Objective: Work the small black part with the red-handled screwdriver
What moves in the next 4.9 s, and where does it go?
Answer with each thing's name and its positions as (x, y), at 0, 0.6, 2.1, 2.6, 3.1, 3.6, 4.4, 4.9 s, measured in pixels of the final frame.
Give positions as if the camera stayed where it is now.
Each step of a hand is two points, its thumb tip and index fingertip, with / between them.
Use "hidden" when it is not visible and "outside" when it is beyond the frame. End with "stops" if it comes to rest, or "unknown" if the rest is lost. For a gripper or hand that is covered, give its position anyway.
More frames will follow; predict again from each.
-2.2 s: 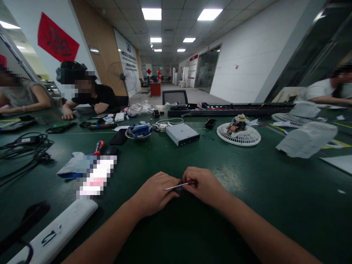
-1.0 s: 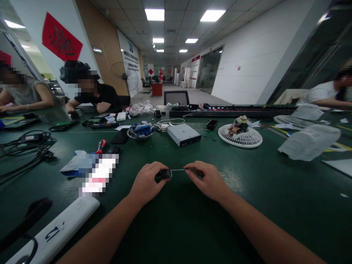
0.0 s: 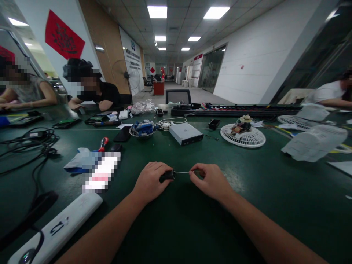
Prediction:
red-handled screwdriver: (192, 172) (191, 172) (191, 169) (178, 174) (186, 167) (183, 170) (189, 164) (186, 167)
small black cylindrical device: (167, 175) (166, 176) (164, 171) (159, 168) (162, 170) (168, 178) (174, 183) (172, 182)
small round black cap: (174, 175) (174, 176) (175, 179) (176, 178) (176, 178) (176, 177) (181, 183) hidden
left hand: (170, 179)/(173, 172) (170, 179)/(174, 172) (166, 174)/(169, 166) (162, 170)/(163, 162) (164, 174)/(167, 164) (171, 182)/(178, 172) (176, 188)/(183, 178) (178, 188)/(183, 176)
right hand: (190, 173)/(189, 176) (189, 173)/(189, 177) (191, 169)/(197, 180) (183, 180)/(182, 182) (188, 178)/(189, 177) (182, 180)/(182, 178) (182, 179)/(187, 177) (180, 179)/(184, 178)

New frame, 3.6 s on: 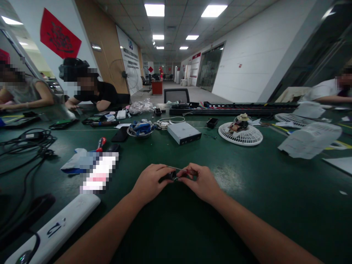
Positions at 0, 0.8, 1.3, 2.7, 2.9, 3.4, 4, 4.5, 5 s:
red-handled screwdriver: (181, 169) (187, 163) (184, 166) (189, 168) (190, 167) (193, 172) (187, 177) (198, 162) (194, 165)
small black cylindrical device: (166, 177) (172, 182) (170, 181) (162, 171) (162, 171) (160, 170) (158, 168) (167, 177) (169, 181)
small round black cap: (174, 176) (179, 182) hidden (169, 170) (170, 170) (189, 196) (184, 185) (180, 176) (178, 180)
left hand: (169, 181)/(176, 171) (175, 187)/(181, 176) (176, 187)/(181, 175) (166, 175)/(166, 167) (166, 175)/(167, 167) (164, 173)/(164, 166) (162, 171)/(161, 165) (171, 183)/(173, 175) (174, 187)/(175, 178)
right hand: (180, 179)/(180, 177) (180, 178)/(185, 176) (178, 178)/(182, 177) (190, 167)/(186, 168) (191, 166)/(187, 168) (192, 160)/(194, 173) (189, 195)/(188, 189) (183, 178)/(197, 173) (181, 181)/(190, 178)

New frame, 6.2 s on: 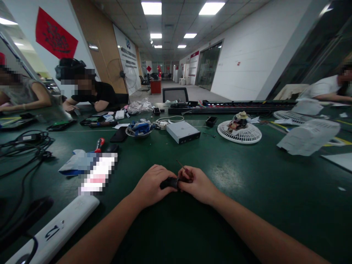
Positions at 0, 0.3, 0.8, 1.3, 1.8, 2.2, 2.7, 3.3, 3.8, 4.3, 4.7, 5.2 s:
red-handled screwdriver: (184, 169) (189, 159) (186, 163) (187, 164) (187, 168) (188, 167) (188, 171) (183, 163) (185, 166) (183, 168) (187, 162) (185, 164)
small black cylindrical device: (169, 183) (166, 174) (158, 168) (161, 172) (162, 172) (162, 173) (163, 174) (156, 166) (165, 176) (169, 181) (160, 169) (160, 170)
small round black cap: (177, 184) (174, 174) (164, 166) (168, 170) (169, 171) (170, 172) (173, 176) (176, 177) (175, 175) (176, 181) (167, 168) (166, 169)
left hand: (175, 190)/(177, 180) (170, 179)/(171, 170) (162, 172)/(161, 162) (166, 176)/(166, 167) (167, 177)/(168, 168) (167, 178)/(168, 168) (166, 176)/(170, 170) (160, 168)/(159, 161) (169, 182)/(172, 173) (175, 187)/(177, 177) (165, 173)/(165, 165) (163, 174)/(164, 166)
right hand: (176, 185)/(182, 181) (193, 160)/(186, 169) (189, 164)/(184, 162) (189, 164)/(185, 164) (188, 166)/(185, 169) (190, 164)/(188, 168) (189, 167)/(187, 171) (180, 174)/(182, 170) (179, 176)/(179, 173) (177, 180)/(181, 177) (190, 161)/(188, 170) (188, 165)/(182, 164)

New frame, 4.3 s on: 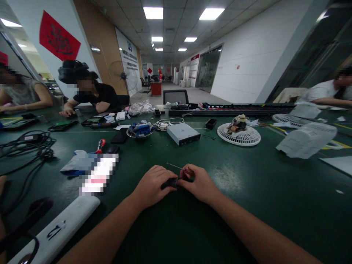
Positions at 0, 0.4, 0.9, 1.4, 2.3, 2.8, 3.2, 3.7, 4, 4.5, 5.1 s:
red-handled screwdriver: (183, 169) (187, 164) (186, 166) (186, 168) (179, 174) (188, 163) (184, 167) (186, 164) (188, 163) (186, 165) (188, 168)
small black cylindrical device: (169, 183) (161, 171) (160, 171) (162, 173) (154, 165) (164, 174) (167, 181) (171, 184) (164, 173) (159, 170) (162, 173)
small round black cap: (177, 183) (168, 169) (167, 170) (169, 173) (175, 175) (180, 177) (176, 181) (178, 184) (171, 172) (165, 168) (169, 172)
left hand: (175, 189)/(178, 179) (165, 174)/(166, 166) (164, 175)/(165, 167) (166, 177)/(167, 169) (158, 167)/(156, 161) (168, 179)/(169, 170) (174, 186)/(176, 177) (176, 188)/(179, 180) (168, 178)/(169, 168) (164, 174)/(163, 166) (166, 177)/(167, 169)
right hand: (177, 182)/(181, 179) (191, 163)/(189, 171) (188, 167)/(182, 165) (188, 166)/(183, 168) (175, 197)/(179, 183) (181, 177)/(183, 174) (178, 180)/(184, 177) (176, 184)/(184, 176) (192, 162)/(189, 172) (190, 165)/(184, 165) (191, 165)/(187, 168)

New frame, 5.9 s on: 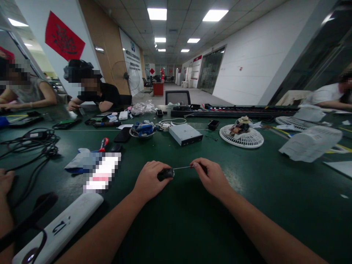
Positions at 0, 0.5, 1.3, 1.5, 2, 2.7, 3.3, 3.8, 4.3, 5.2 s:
red-handled screwdriver: (192, 166) (192, 171) (192, 169) (192, 169) (193, 173) (182, 175) (185, 169) (186, 168) (187, 162) (189, 167)
small black cylindrical device: (166, 174) (166, 175) (166, 174) (166, 175) (166, 173) (162, 170) (168, 179) (171, 183) (171, 180) (163, 173)
small round black cap: (173, 173) (174, 175) (173, 173) (173, 174) (179, 186) (181, 187) (178, 178) (179, 183) (179, 180) (170, 171)
left hand: (170, 178)/(171, 171) (170, 180)/(173, 172) (170, 179)/(172, 171) (170, 179)/(172, 170) (170, 178)/(172, 170) (165, 174)/(166, 167) (174, 184)/(176, 175) (176, 188)/(180, 178) (176, 185)/(179, 176) (168, 176)/(169, 168)
right hand: (194, 164)/(190, 168) (195, 165)/(191, 173) (194, 165)/(191, 171) (194, 165)/(192, 171) (192, 165)/(196, 180) (181, 191)/(184, 184) (183, 179)/(182, 176) (180, 183)/(183, 177) (182, 174)/(183, 176) (193, 166)/(187, 166)

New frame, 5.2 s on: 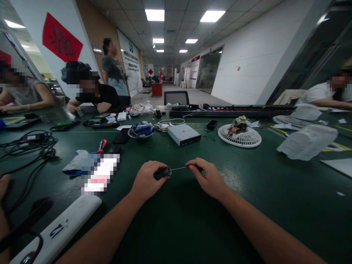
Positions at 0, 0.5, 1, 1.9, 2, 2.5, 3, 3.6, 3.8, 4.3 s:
red-handled screwdriver: (188, 167) (189, 169) (188, 171) (182, 173) (183, 175) (186, 168) stops
small black cylindrical device: (162, 173) (163, 174) (164, 174) (157, 166) (157, 167) (168, 180) (172, 186) (172, 185) (170, 181) (158, 168)
small round black cap: (169, 172) (170, 173) (171, 173) (175, 177) (175, 177) (178, 180) (180, 186) (179, 181) (178, 180) (165, 167)
left hand: (166, 176)/(167, 168) (167, 178)/(169, 169) (168, 178)/(169, 170) (162, 169)/(160, 161) (162, 170)/(161, 162) (174, 186)/(175, 177) (176, 191)/(182, 183) (179, 192)/(182, 181) (176, 187)/(178, 177) (164, 172)/(163, 164)
right hand: (191, 166)/(186, 166) (191, 166)/(187, 170) (188, 168)/(186, 172) (179, 192)/(182, 183) (181, 191)/(183, 187) (181, 179)/(181, 176) (179, 186)/(185, 181) (180, 184)/(184, 182) (182, 175)/(183, 177) (189, 169)/(182, 165)

